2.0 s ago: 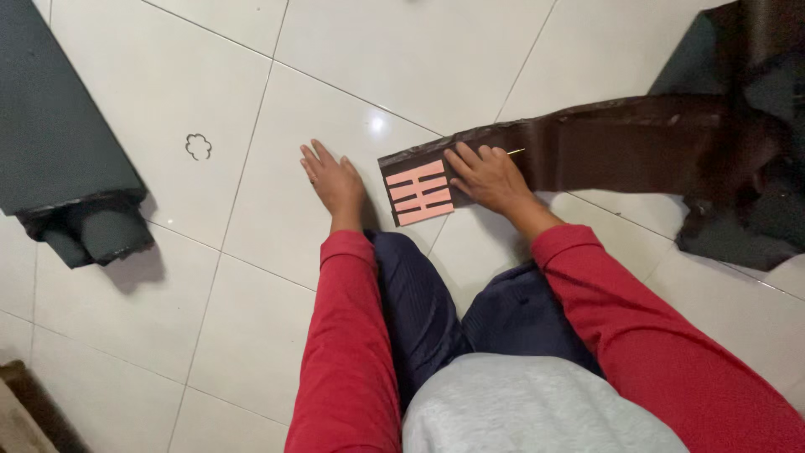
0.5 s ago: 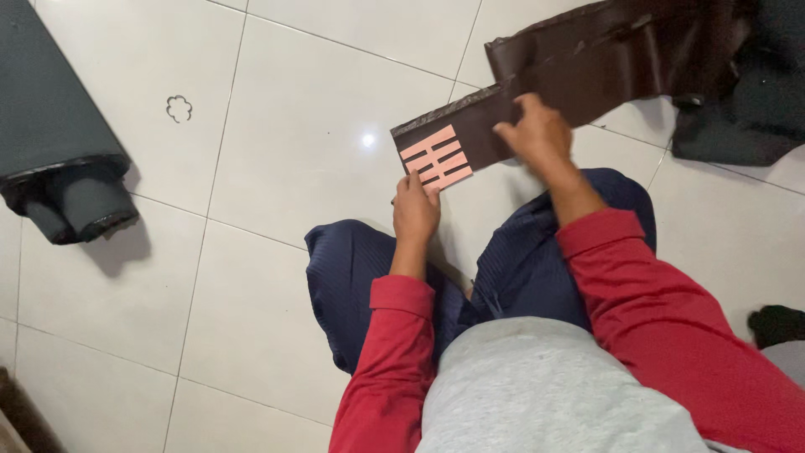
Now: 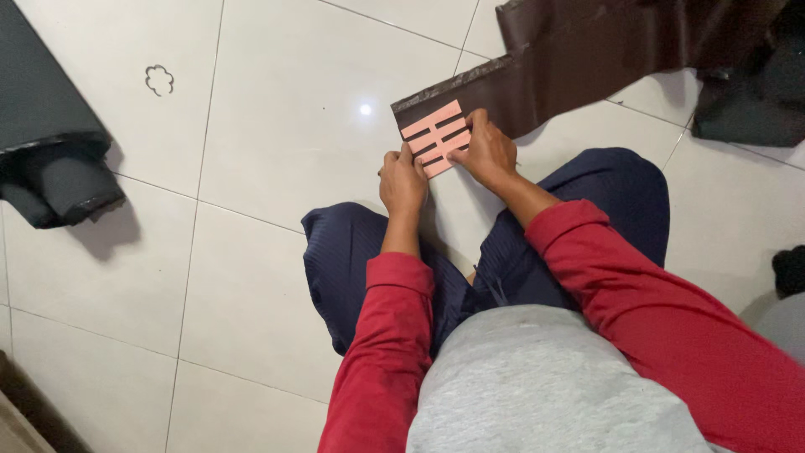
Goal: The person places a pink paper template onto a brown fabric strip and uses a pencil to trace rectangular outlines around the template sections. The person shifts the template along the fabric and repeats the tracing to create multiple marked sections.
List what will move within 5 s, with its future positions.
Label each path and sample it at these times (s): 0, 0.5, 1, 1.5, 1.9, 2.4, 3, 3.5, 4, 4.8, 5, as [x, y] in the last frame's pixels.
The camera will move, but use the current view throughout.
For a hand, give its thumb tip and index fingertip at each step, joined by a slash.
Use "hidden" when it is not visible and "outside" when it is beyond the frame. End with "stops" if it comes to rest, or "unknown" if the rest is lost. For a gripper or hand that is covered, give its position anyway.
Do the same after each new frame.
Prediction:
pink slotted paper template: [436, 138] [441, 128] [439, 128] [426, 129] [417, 130] [414, 136] [414, 132] [437, 98] [437, 98] [439, 110] [439, 117]
brown fabric strip: [553, 78] [553, 78] [578, 51] [581, 49] [557, 62] [556, 65] [552, 48] [552, 36] [546, 36] [547, 55] [547, 55]
thin yellow pencil: hidden hidden hidden hidden hidden hidden hidden [564, 101] [566, 111] [524, 124] [523, 125]
left hand: [418, 161]/[407, 145] [412, 139]/[406, 129] [410, 148]/[398, 123] [409, 158]/[387, 126] [403, 159]/[380, 131] [400, 164]/[376, 137] [391, 154]/[373, 135] [407, 155]/[404, 126] [412, 150]/[400, 122] [422, 142]/[404, 124] [414, 135]/[402, 134]
right hand: [450, 156]/[471, 125] [468, 124]/[477, 116] [529, 76]/[535, 71] [517, 87]/[545, 36] [533, 65]/[558, 40] outside [514, 84]/[525, 60] [493, 105]/[495, 64] [487, 112]/[494, 68] [461, 142]/[463, 120] [462, 141]/[464, 122]

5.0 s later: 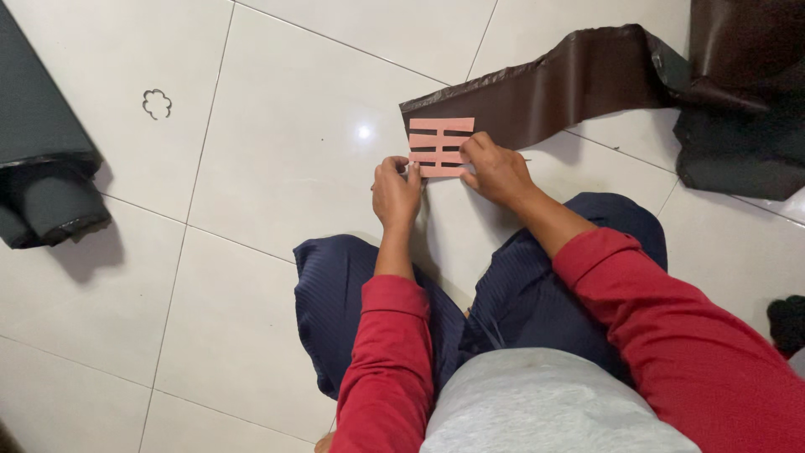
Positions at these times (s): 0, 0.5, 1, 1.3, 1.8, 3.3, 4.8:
right hand: [464, 172]/[467, 154] [484, 151]/[492, 141] [482, 154]/[486, 147] [482, 155]/[484, 148] [476, 163]/[482, 131] [465, 119]/[467, 107] [474, 150]/[492, 137]

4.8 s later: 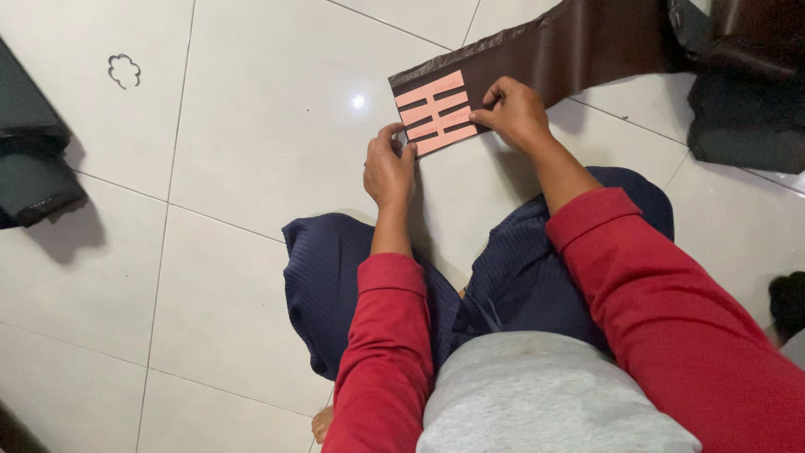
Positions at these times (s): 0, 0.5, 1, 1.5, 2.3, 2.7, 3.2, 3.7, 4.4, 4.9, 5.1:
thin yellow pencil: hidden hidden hidden hidden hidden hidden hidden [537, 86] [420, 143] stops
left hand: [414, 147]/[400, 128] [411, 146]/[400, 128] [401, 144]/[398, 131] [411, 148]/[399, 134] [419, 142]/[422, 122] [437, 151]/[439, 114] [490, 178]/[468, 127] [491, 173]/[472, 124] [475, 172]/[457, 139] stops
right hand: [473, 118]/[493, 104] [473, 118]/[493, 105] [473, 119]/[493, 104] [473, 120]/[493, 105] [472, 119]/[491, 105] [470, 119]/[491, 105] [471, 121]/[493, 107] [540, 52]/[526, 61] [431, 143]/[429, 139] [424, 146]/[422, 144] [424, 145]/[422, 143]

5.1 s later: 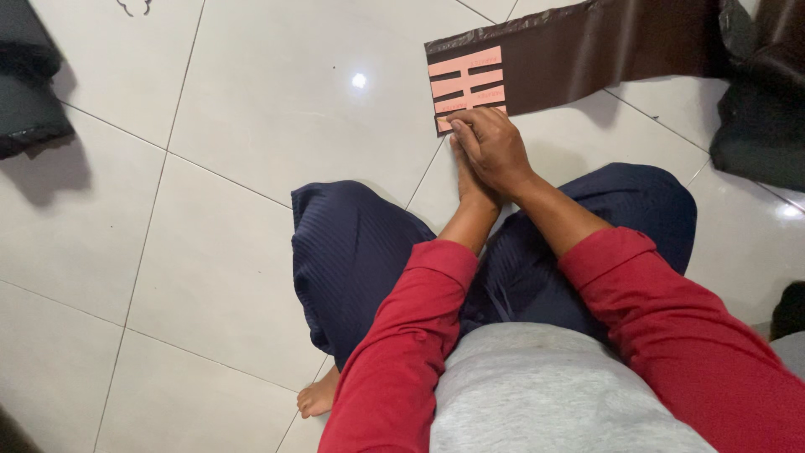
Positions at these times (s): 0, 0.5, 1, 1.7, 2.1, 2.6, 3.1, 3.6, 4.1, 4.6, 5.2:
thin yellow pencil: [449, 121] [449, 131] [450, 115] [477, 107] [477, 107] [465, 105] [464, 103] [492, 103] [487, 104] [517, 94] [484, 106]
left hand: [496, 159]/[484, 121] [498, 156]/[496, 115] [501, 163]/[480, 122] [513, 158]/[494, 113] [514, 159]/[494, 113] [512, 164]/[493, 119] [513, 163]/[494, 112] [515, 171]/[497, 112] [517, 167]/[490, 116] [517, 173]/[497, 111] [512, 165]/[491, 115]
right hand: [456, 123]/[452, 121] [453, 133]/[455, 129] [461, 114]/[460, 113] [485, 102]/[487, 104] [484, 102]/[486, 104] [472, 102]/[472, 102] [479, 97]/[477, 97] [500, 92]/[500, 94] [493, 95]/[492, 95] [525, 83]/[523, 88] [492, 99]/[492, 101]

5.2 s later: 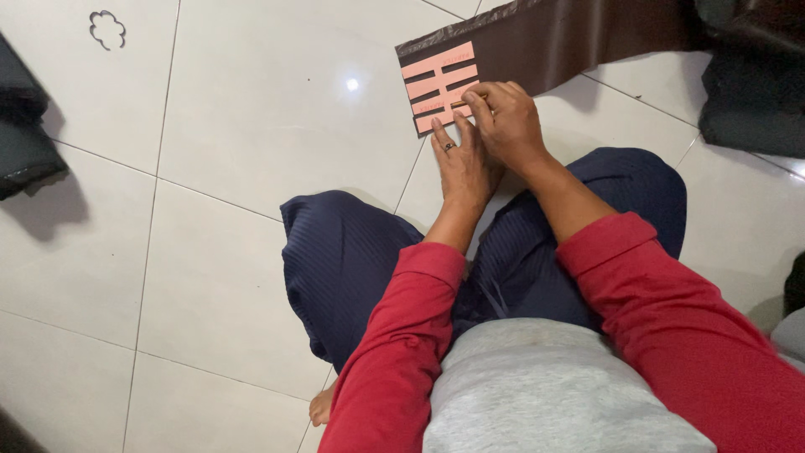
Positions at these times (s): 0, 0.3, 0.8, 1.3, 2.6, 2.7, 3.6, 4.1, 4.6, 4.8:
thin yellow pencil: [463, 103] [462, 104] [487, 99] [492, 96] [437, 132] [435, 130] [488, 107] [505, 78] [455, 88] [428, 98]
left hand: [501, 158]/[474, 110] [503, 157]/[472, 111] [505, 167]/[479, 108] [506, 166]/[477, 106] [459, 116]/[443, 110] [459, 116]/[442, 110] [456, 110]/[447, 109] [450, 123]/[453, 119] [464, 133]/[464, 105] [463, 135]/[460, 101]
right hand: [470, 95]/[471, 97] [467, 97]/[468, 99] [491, 92]/[493, 93] [498, 88]/[500, 90] [448, 133]/[445, 127] [446, 134]/[443, 128] [492, 101]/[492, 101] [516, 68]/[511, 68] [466, 85]/[462, 81] [438, 94]/[437, 92]

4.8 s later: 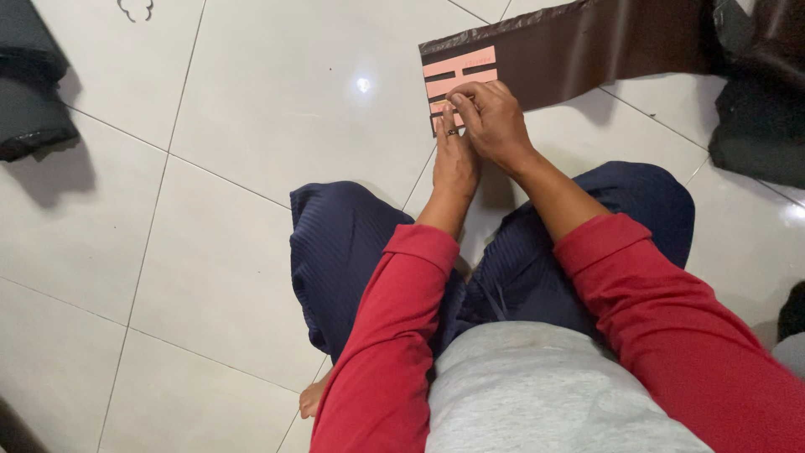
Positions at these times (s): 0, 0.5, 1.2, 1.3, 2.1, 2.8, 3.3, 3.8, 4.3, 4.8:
thin yellow pencil: [447, 101] [444, 98] [471, 89] [471, 88] [446, 91] [497, 76] [475, 90] [474, 88] [503, 83] [503, 82]
right hand: [457, 97]/[455, 95] [454, 96]/[452, 95] [476, 85]/[478, 87] [474, 82]/[475, 84] [456, 83]/[455, 82] [511, 67]/[507, 70] [484, 82]/[484, 83] [482, 83]/[483, 84] [513, 72]/[513, 76] [514, 71]/[515, 75]

